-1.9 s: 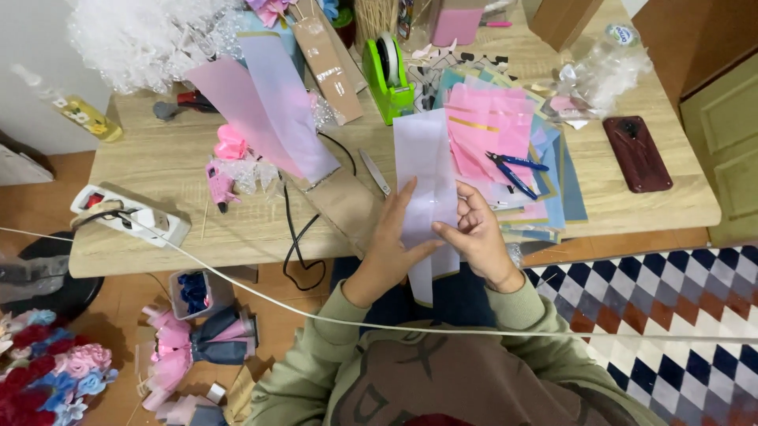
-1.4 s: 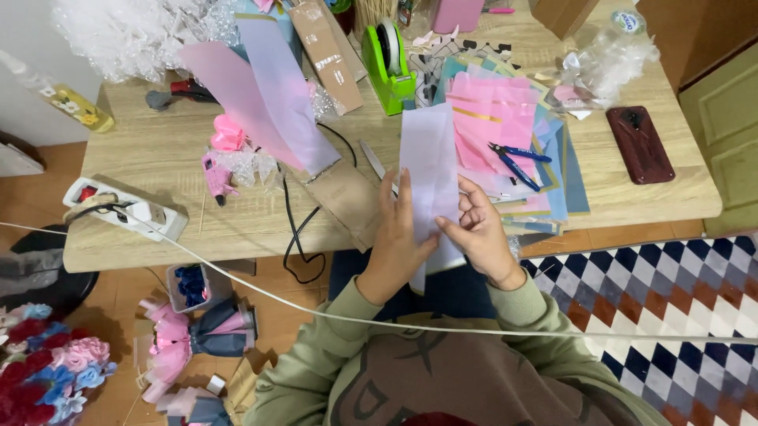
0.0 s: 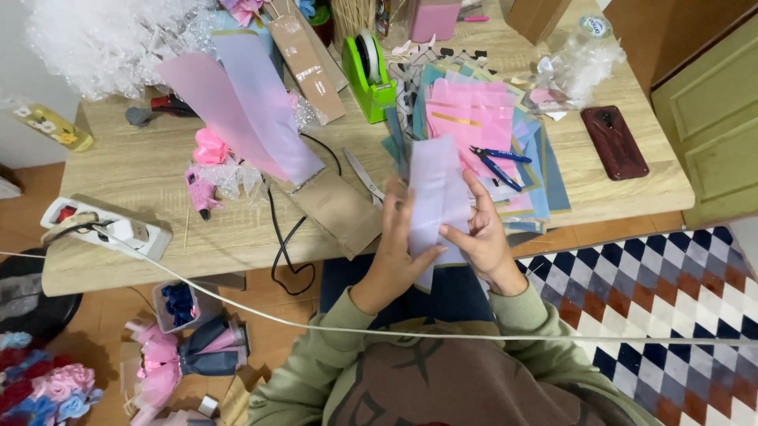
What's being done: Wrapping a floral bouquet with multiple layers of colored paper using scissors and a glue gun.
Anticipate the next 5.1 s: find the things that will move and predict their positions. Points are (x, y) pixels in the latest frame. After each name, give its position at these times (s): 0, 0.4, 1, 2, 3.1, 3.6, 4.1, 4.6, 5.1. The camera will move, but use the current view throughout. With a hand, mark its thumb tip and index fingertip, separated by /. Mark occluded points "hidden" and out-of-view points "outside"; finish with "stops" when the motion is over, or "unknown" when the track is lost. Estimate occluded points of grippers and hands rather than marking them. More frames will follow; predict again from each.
lavender wrapping sheet with gold edge: (437, 207) (440, 196) (441, 195) (432, 202) (443, 218) (449, 207) (451, 212) (456, 198) (452, 215)
left hand: (443, 245)/(411, 185) (437, 238)/(428, 197) (442, 246)/(429, 197) (426, 237)/(408, 188) (415, 227)/(414, 227) (424, 238)/(424, 237) (408, 227)/(407, 228) (426, 237)/(422, 237) (417, 218)/(414, 208)
right hand: (443, 231)/(467, 179) (441, 238)/(475, 175) (441, 235)/(466, 183) (444, 238)/(453, 202) (448, 235)/(446, 194) (442, 235)/(484, 175) (445, 229)/(483, 172) (455, 224)/(510, 167) (457, 223)/(511, 168)

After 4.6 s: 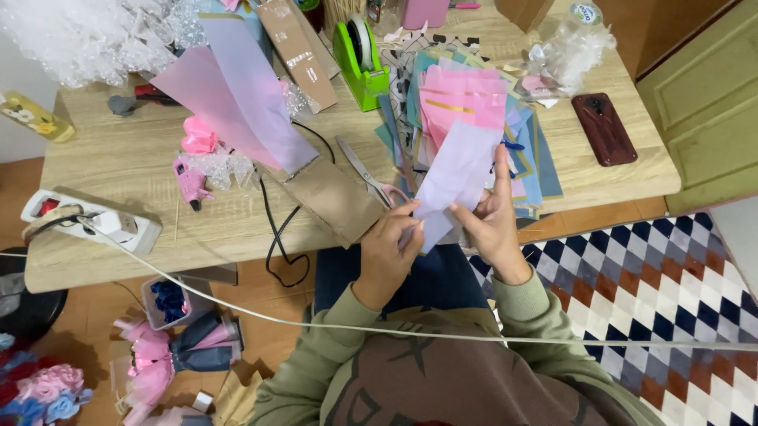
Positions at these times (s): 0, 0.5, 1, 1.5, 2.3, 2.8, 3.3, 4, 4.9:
lavender wrapping sheet with gold edge: (452, 183) (448, 201) (445, 190) (445, 201) (444, 243) (434, 207) (430, 212) (415, 186) (360, 204)
left hand: (423, 222)/(420, 222) (413, 204)/(410, 194) (402, 199)/(396, 187) (397, 198)/(388, 192) (403, 190)/(378, 179) (413, 199)/(410, 179) (420, 208)/(415, 181) (416, 216)/(387, 179) (336, 186)/(298, 165)
right hand: (451, 210)/(505, 152) (453, 209)/(506, 153) (462, 204)/(506, 159) (474, 189)/(513, 151) (481, 264)/(463, 246) (489, 212)/(475, 203) (442, 234)/(454, 192) (433, 225)/(448, 176) (440, 179)/(452, 128)

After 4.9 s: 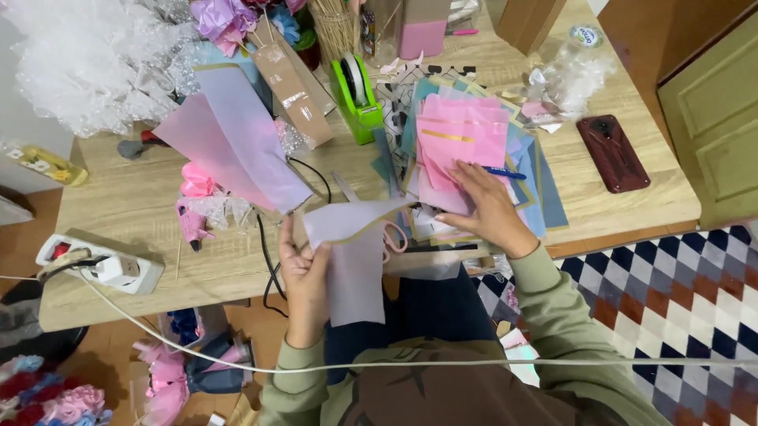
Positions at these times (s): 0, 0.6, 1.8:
lavender wrapping sheet with gold edge: (353, 254) (333, 256) (441, 123)
bunch of pink and lavender paper sheets: (459, 148) (458, 146) (508, 138)
left hand: (327, 239)/(291, 216) (310, 268)/(294, 237) (428, 148)/(404, 105)
right hand: (437, 224)/(447, 172) (449, 216)/(446, 169) (501, 167)/(516, 192)

